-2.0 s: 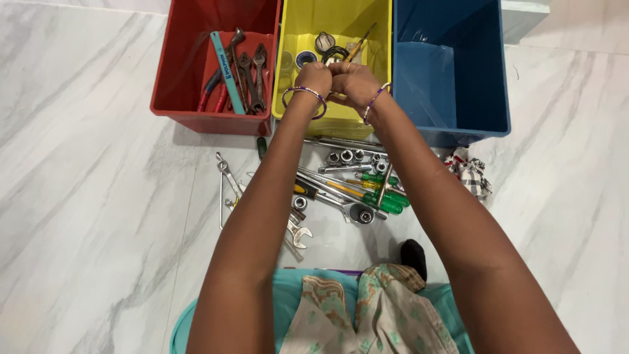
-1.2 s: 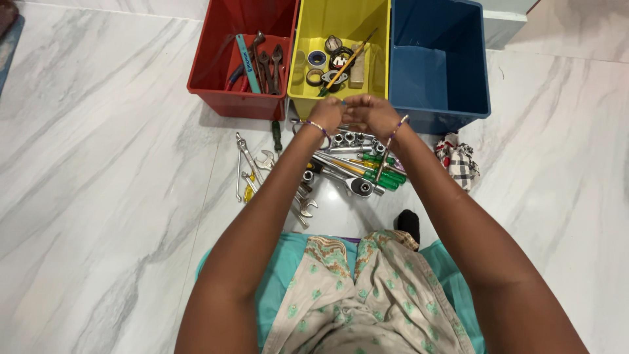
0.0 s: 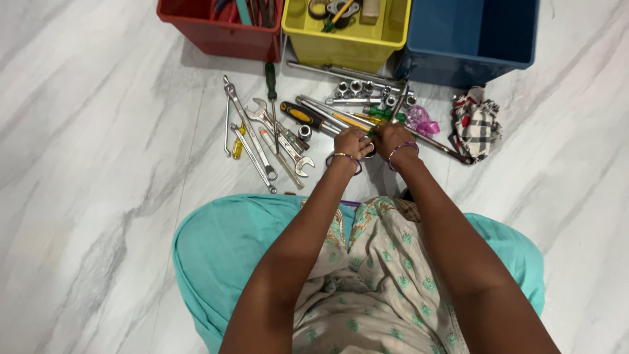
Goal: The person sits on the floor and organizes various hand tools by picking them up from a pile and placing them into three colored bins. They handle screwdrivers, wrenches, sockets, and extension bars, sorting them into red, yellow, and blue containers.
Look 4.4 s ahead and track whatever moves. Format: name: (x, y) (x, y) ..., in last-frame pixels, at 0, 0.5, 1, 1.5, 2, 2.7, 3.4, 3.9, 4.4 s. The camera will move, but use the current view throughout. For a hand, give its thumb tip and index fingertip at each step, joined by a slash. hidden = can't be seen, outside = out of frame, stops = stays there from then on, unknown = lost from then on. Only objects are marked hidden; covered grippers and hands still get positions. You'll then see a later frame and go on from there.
green-handled screwdriver with yellow shaft: (360, 126) (358, 129) (356, 132) (360, 135) (362, 126) (360, 130) (398, 189) (417, 191) (386, 145)
left hand: (361, 131)/(361, 127) (355, 132)/(358, 133) (356, 135)/(359, 135) (355, 136)/(357, 138) (355, 133)/(354, 130) (351, 147)/(364, 150) (372, 204)/(387, 216) (384, 211)/(398, 222) (363, 166)/(377, 147)
right hand: (375, 137)/(374, 131) (375, 145)/(375, 136) (371, 148)/(377, 139) (369, 148)/(373, 142) (366, 137)/(368, 128) (364, 142)/(362, 136) (424, 100)/(386, 124) (487, 77)/(442, 85) (385, 183)/(393, 144)

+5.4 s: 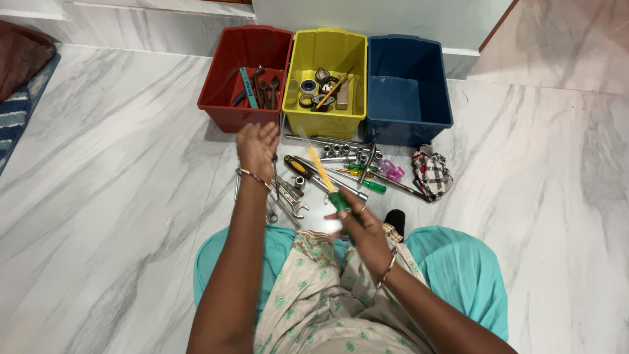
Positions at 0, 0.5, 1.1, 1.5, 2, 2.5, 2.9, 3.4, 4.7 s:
green-handled screwdriver with yellow shaft: (326, 181) (343, 145) (332, 125) (332, 108) (335, 101) (333, 100) (333, 97) (334, 98) (340, 109)
left hand: (258, 125)/(256, 122) (342, 185)/(341, 172) (325, 157)/(327, 146) (325, 136)/(328, 130) (328, 123)/(331, 121) (326, 117)/(328, 115) (326, 114)/(328, 112) (326, 112)/(329, 110) (334, 118)/(337, 120)
right hand: (342, 214)/(342, 188) (350, 169)/(350, 156) (333, 158)/(334, 144) (334, 133)/(334, 127) (334, 118)/(334, 115) (329, 111)/(334, 109) (329, 110)/(333, 108) (331, 111)/(334, 110) (344, 124)/(341, 125)

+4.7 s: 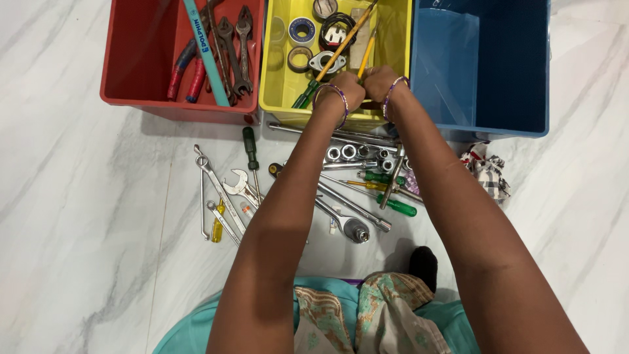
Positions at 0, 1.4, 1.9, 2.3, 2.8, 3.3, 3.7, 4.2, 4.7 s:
green-handled screwdriver with yellow shaft: (363, 69) (381, 84) stops
green-handled screwdriver with steel shaft: (374, 197) (374, 197) (374, 197) (378, 196) (372, 203) (360, 242) (360, 295) (391, 353) outside
left hand: (356, 91)/(358, 88) (366, 157)/(370, 145) (371, 194)/(369, 182) (376, 193)/(372, 182) (372, 192)/(367, 182) (356, 203)/(353, 196) (362, 270)/(358, 249) (385, 350)/(383, 322) outside/(401, 349)
right hand: (364, 84)/(359, 84) (373, 161)/(365, 150) (383, 197)/(387, 183) (389, 195)/(392, 184) (381, 205)/(389, 194) (361, 242)/(362, 236) (374, 258)/(369, 252) (409, 222)/(391, 240) (481, 203)/(456, 208)

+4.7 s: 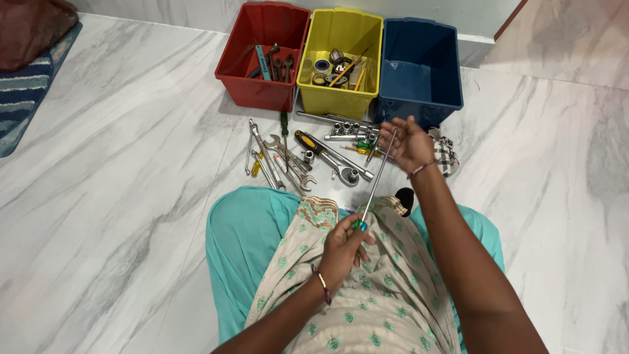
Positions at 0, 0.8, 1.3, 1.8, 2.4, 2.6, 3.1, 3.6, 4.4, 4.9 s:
green-handled screwdriver with steel shaft: (371, 199) (337, 150) (363, 137) (352, 128) (352, 106) (351, 98) (350, 89) (346, 77) (347, 77) (351, 84)
left hand: (364, 230)/(366, 218) (335, 166)/(340, 157) (350, 167)/(354, 157) (348, 156)/(352, 147) (343, 137)/(348, 129) (344, 128)/(348, 122) (344, 115)/(348, 111) (340, 100)/(346, 100) (342, 93)/(345, 92) (348, 100)/(348, 98)
right hand: (409, 117)/(396, 122) (346, 183)/(340, 166) (359, 173)/(366, 147) (366, 159)/(361, 144) (357, 139)/(356, 125) (356, 128)/(354, 117) (354, 116)/(353, 109) (348, 100)/(349, 96) (346, 89)/(348, 87) (350, 98)/(353, 94)

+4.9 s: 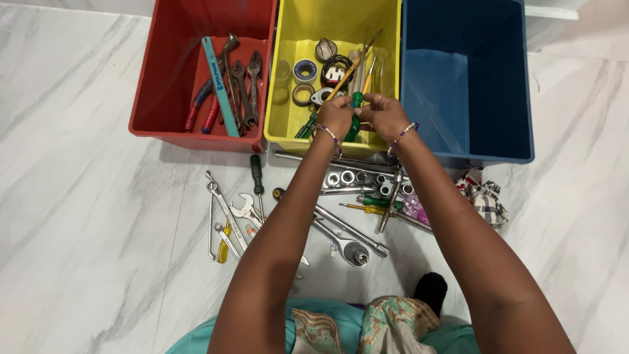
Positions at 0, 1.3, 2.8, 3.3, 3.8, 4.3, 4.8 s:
green-handled screwdriver with steel shaft: (359, 90) (342, 83) (348, 118) stops
left hand: (355, 108)/(353, 101) (353, 105)/(357, 95) (337, 237)/(339, 221) (326, 241)/(325, 226) (325, 237)/(324, 224) (328, 243)/(325, 230) (344, 231)/(342, 221)
right hand: (358, 111)/(362, 98) (354, 109)/(347, 98) (345, 264)/(337, 238) (329, 254)/(323, 237) (326, 249)/(321, 238) (331, 248)/(325, 238) (349, 244)/(355, 222)

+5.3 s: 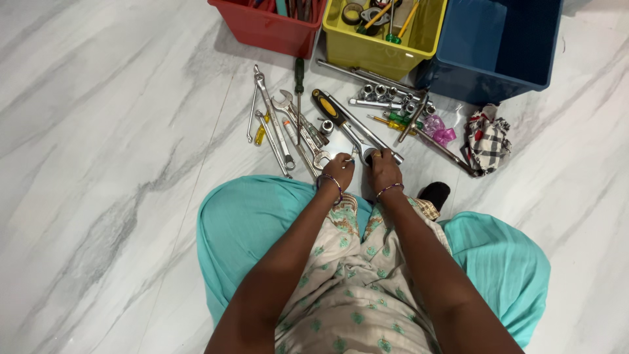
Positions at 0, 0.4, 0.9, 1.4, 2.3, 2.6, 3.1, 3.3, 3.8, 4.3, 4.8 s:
ratchet wrench with black and yellow handle: (347, 128) (348, 132) (369, 150) (413, 211) (401, 256) (418, 233) (408, 224) (406, 226) (408, 277) (361, 277) (360, 282)
left hand: (351, 162)/(348, 157) (348, 161)/(347, 156) (359, 169)/(341, 138) (383, 198)/(369, 184) (393, 250)/(403, 285) (401, 246)/(403, 261) (370, 219)/(385, 259) (366, 220)/(384, 261) (322, 171)/(366, 180) (322, 155)/(335, 142) (317, 160)/(333, 133)
right hand: (370, 167)/(372, 154) (367, 174)/(373, 157) (390, 182)/(402, 152) (488, 193)/(472, 165) (419, 167)/(391, 170) (463, 149)/(418, 163) (398, 203)/(379, 210) (381, 221)/(373, 216) (392, 277)/(389, 268) (358, 292)/(353, 280) (356, 290)/(360, 289)

